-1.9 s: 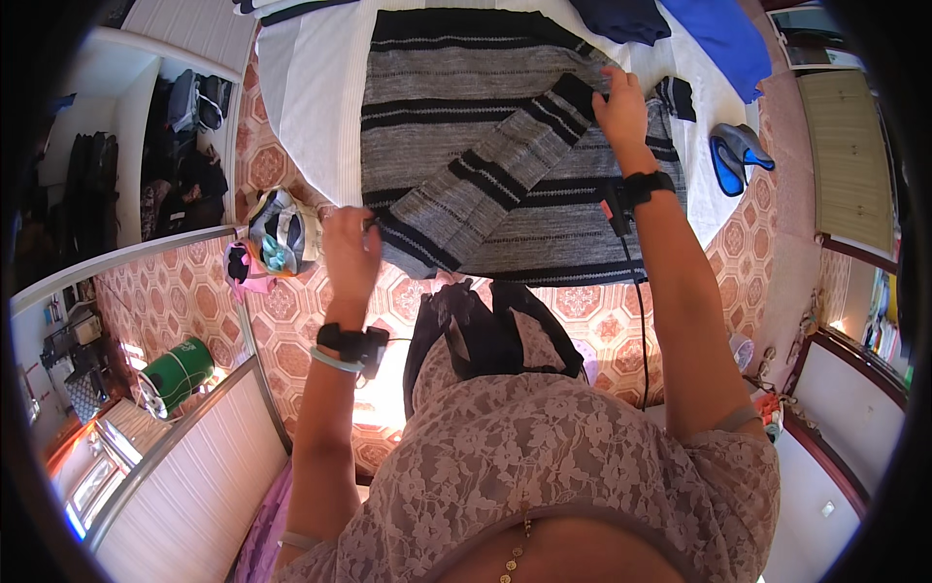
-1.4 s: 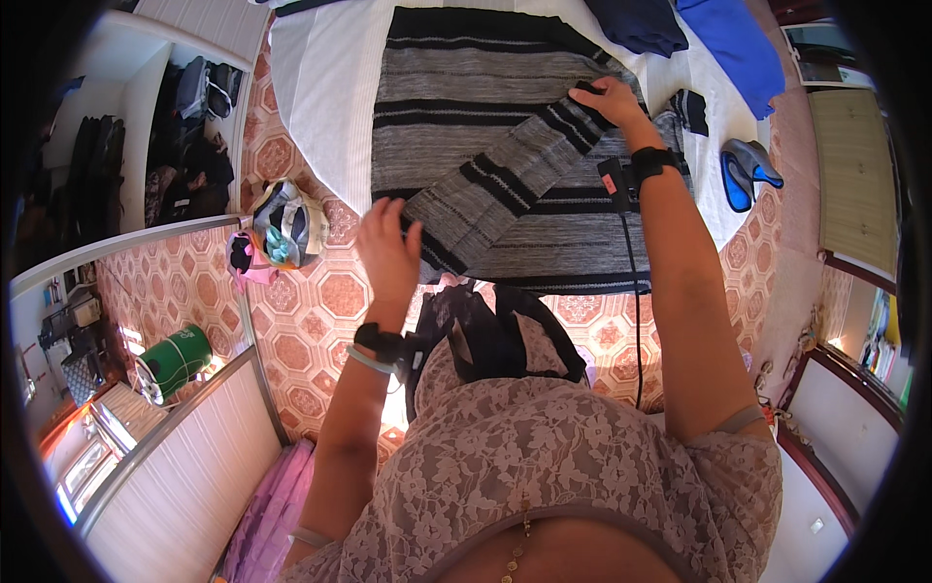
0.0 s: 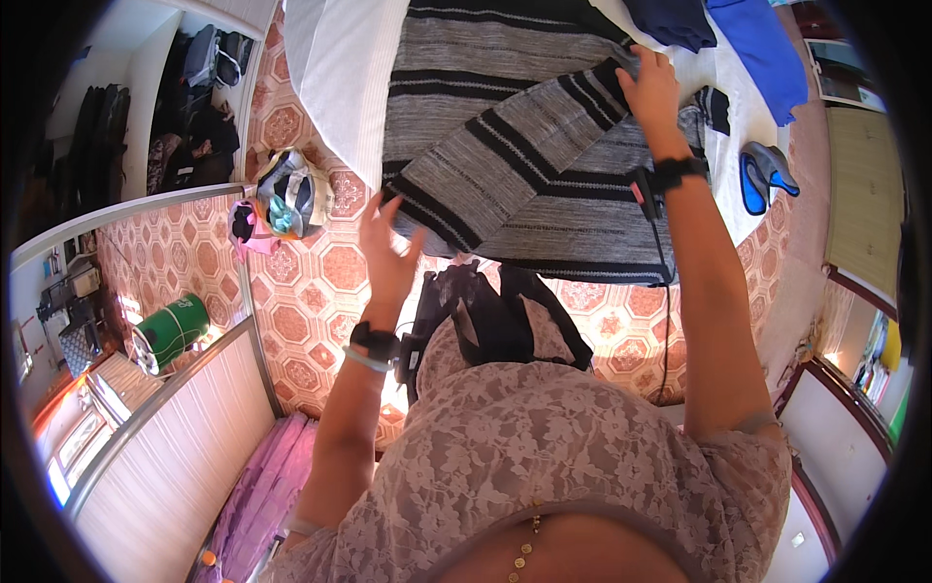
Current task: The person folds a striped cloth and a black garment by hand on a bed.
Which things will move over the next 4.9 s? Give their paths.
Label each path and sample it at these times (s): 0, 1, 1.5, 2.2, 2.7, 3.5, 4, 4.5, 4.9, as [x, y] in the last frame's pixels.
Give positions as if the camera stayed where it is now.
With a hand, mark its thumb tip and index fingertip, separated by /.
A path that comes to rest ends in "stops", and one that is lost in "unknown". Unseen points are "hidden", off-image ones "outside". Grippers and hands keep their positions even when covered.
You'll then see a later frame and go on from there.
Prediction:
grey and black striped sweater: [524, 146] [530, 144] [537, 137] [572, 134] [568, 144] [589, 169] [540, 143] [565, 150] [542, 143]
left hand: [421, 232]/[394, 199] [423, 261]/[403, 227] [427, 261]/[423, 251] [567, 198]/[569, 193] [548, 165]/[533, 171] [538, 112]/[542, 97] [457, 125]/[455, 105] [483, 105]/[480, 92] [472, 81]/[469, 75]
right hand: [621, 68]/[634, 51] [550, 129]/[568, 92] [556, 112]/[574, 81] [721, 140]/[717, 120] [663, 300]/[678, 284] [664, 297]/[670, 299] [672, 261]/[672, 237] [689, 240]/[683, 224] [691, 253]/[693, 252]

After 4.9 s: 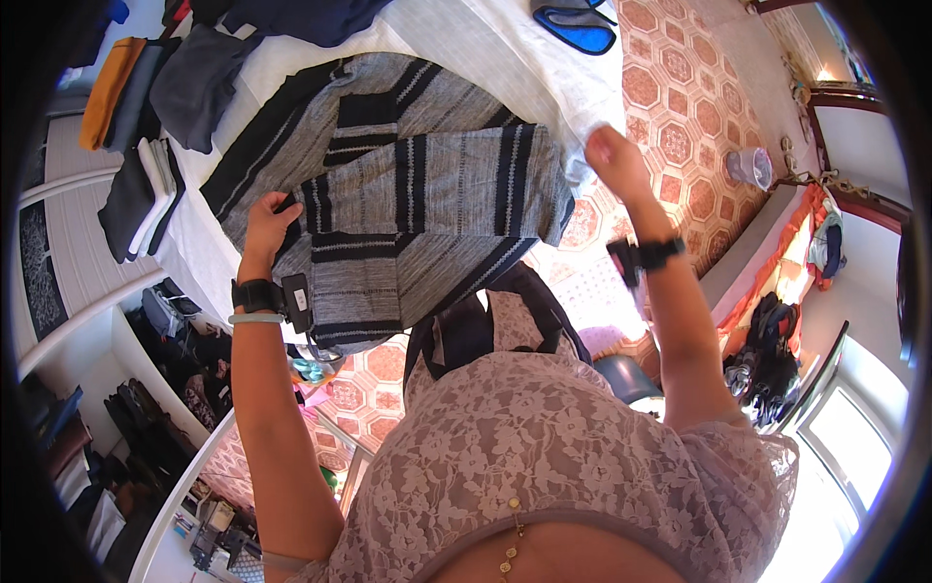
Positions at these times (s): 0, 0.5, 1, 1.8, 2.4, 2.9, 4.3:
grey and black striped sweater: [390, 189] [393, 185] [401, 181] [371, 191] [354, 186] [347, 176] [398, 194]
left hand: [299, 208]/[295, 205] [515, 138]/[511, 107] [540, 128]/[538, 111] [339, 225]/[336, 209] [343, 238]/[313, 211] [315, 209]/[288, 189] [383, 352]/[372, 327]
right hand: [588, 149]/[591, 144] [581, 218]/[563, 215] [594, 258]/[588, 260] [474, 81]/[473, 85] [346, 20]/[352, 8] outside [582, 226]/[572, 199]

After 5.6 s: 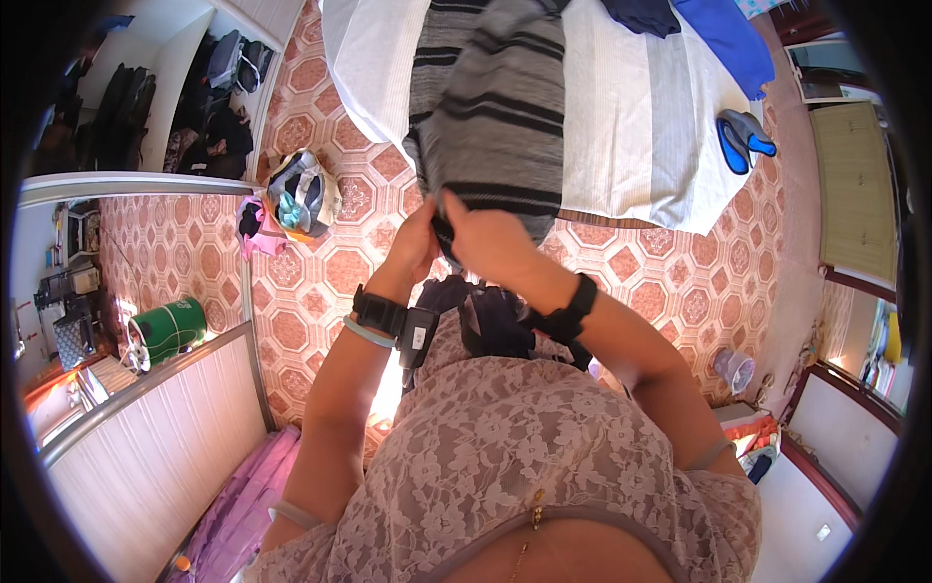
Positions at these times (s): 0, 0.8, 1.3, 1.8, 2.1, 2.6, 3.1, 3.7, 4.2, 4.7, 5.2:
grey and black striped sweater: [492, 124] [462, 108] [462, 101] [467, 97] [468, 99] [461, 88] [461, 99] [446, 73] outside [570, 115] [554, 131]
left hand: [435, 197]/[453, 202] [408, 230]/[409, 215] [394, 240]/[391, 223] [392, 237]/[399, 244] [388, 245]/[393, 255] [395, 241]/[399, 234] [401, 244]/[399, 243] [366, 224]/[366, 216] [230, 130]/[213, 133] [386, 76]/[382, 70] [372, 144]/[371, 153]
right hand: [460, 237]/[451, 192] [520, 48]/[514, 43] [497, 19]/[484, 14] [534, 44]/[507, 18] [498, 16]/[514, 13] [516, 9]/[514, 7] [470, 1]/outside outside outside [752, 119]/[752, 117] [695, 178]/[699, 190]

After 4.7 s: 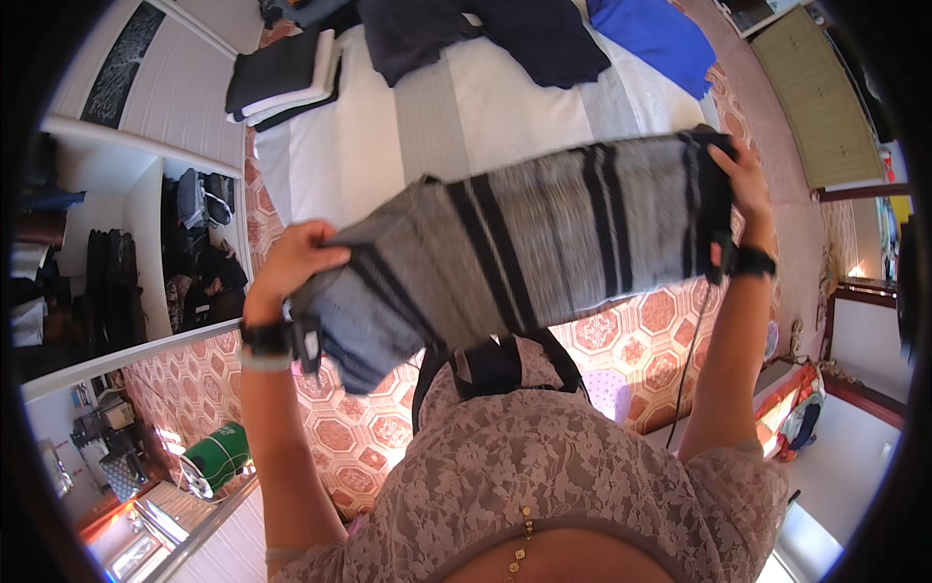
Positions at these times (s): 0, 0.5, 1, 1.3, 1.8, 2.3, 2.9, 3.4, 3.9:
grey and black striped sweater: [524, 245] [519, 225] [516, 227] [510, 235] [504, 234] [499, 237] [501, 230] [530, 213] [539, 215]
left hand: [344, 256]/[339, 247] [357, 291]/[359, 292] [361, 293]/[385, 288] [375, 317]/[386, 309] [361, 323]/[361, 308] [358, 323]/[357, 311] [359, 312]/[353, 301] [505, 255]/[492, 231] [449, 229]/[446, 201]
right hand: [711, 148]/[711, 141] [668, 213]/[675, 219] [677, 210]/[685, 214] [596, 206]/[592, 195] [510, 263]/[503, 228] [583, 197]/[589, 177] [413, 270]/[411, 224] [543, 224]/[505, 241] [518, 265]/[531, 226]

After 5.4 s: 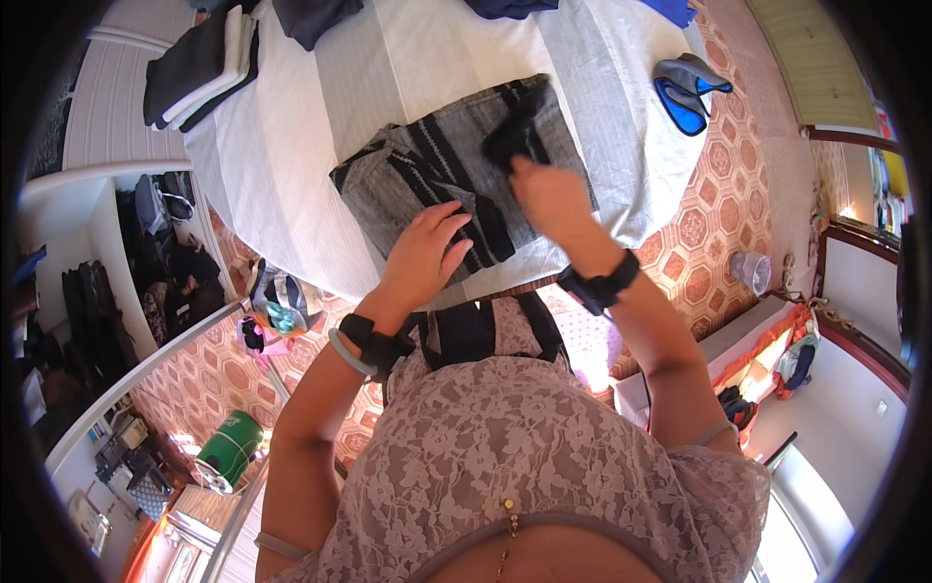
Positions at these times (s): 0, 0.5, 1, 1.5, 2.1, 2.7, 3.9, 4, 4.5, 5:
grey and black striped sweater: [466, 178] [471, 181] [471, 175] [456, 175] [461, 184] [458, 184] [489, 160] [488, 159] [488, 160] [497, 160]
left hand: [467, 244]/[465, 218] [471, 134]/[437, 119] [454, 119]/[449, 89] [504, 264]/[523, 226] [399, 242]/[380, 233] [416, 236]/[371, 193] [500, 177]/[485, 135] [498, 178]/[485, 136] [489, 148]/[458, 118] [513, 198]/[516, 148]
right hand: [516, 182]/[518, 164] [533, 227]/[534, 181] [545, 234]/[525, 209] unknown

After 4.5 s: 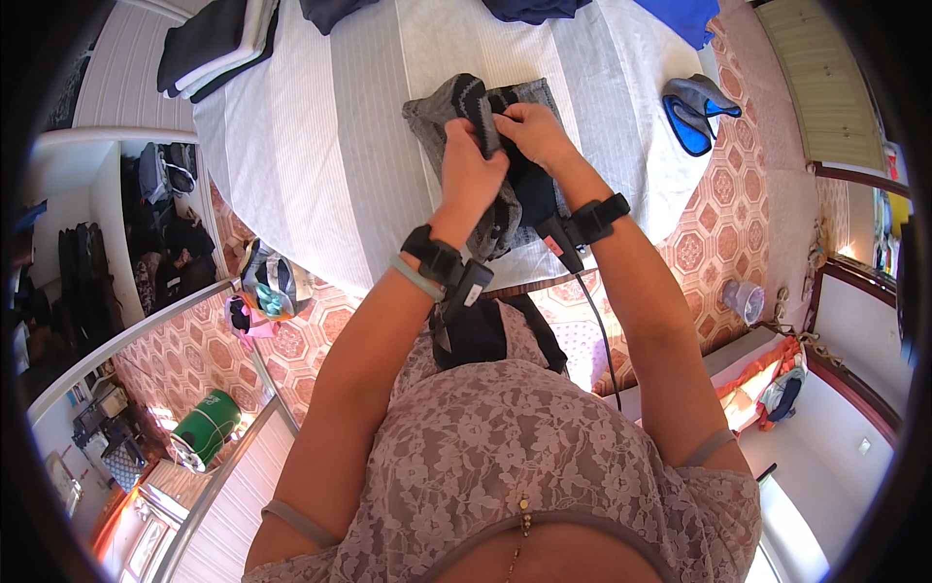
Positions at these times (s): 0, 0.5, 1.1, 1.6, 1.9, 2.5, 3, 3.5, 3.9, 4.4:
grey and black striped sweater: [492, 160] [501, 160] [517, 159] [519, 156] [519, 152] [523, 159] [531, 152] [528, 154] [530, 152] [536, 155]
left hand: [495, 148]/[467, 115] [513, 200]/[521, 150] [534, 151]/[530, 146] [521, 119]/[517, 109] [518, 133]/[523, 118] [518, 112]/[520, 105] [530, 222]/[540, 217] [569, 209]/[563, 199] [576, 205]/[563, 208] [545, 238]/[555, 232]
right hand: [492, 119]/[502, 128] [524, 89]/[527, 105] [528, 189]/[538, 174] [546, 232]/[550, 239] [560, 178]/[552, 188] [551, 269]/[563, 267] [518, 214]/[531, 210] [554, 242]/[578, 239] [544, 226]/[574, 216] [532, 243]/[541, 225]

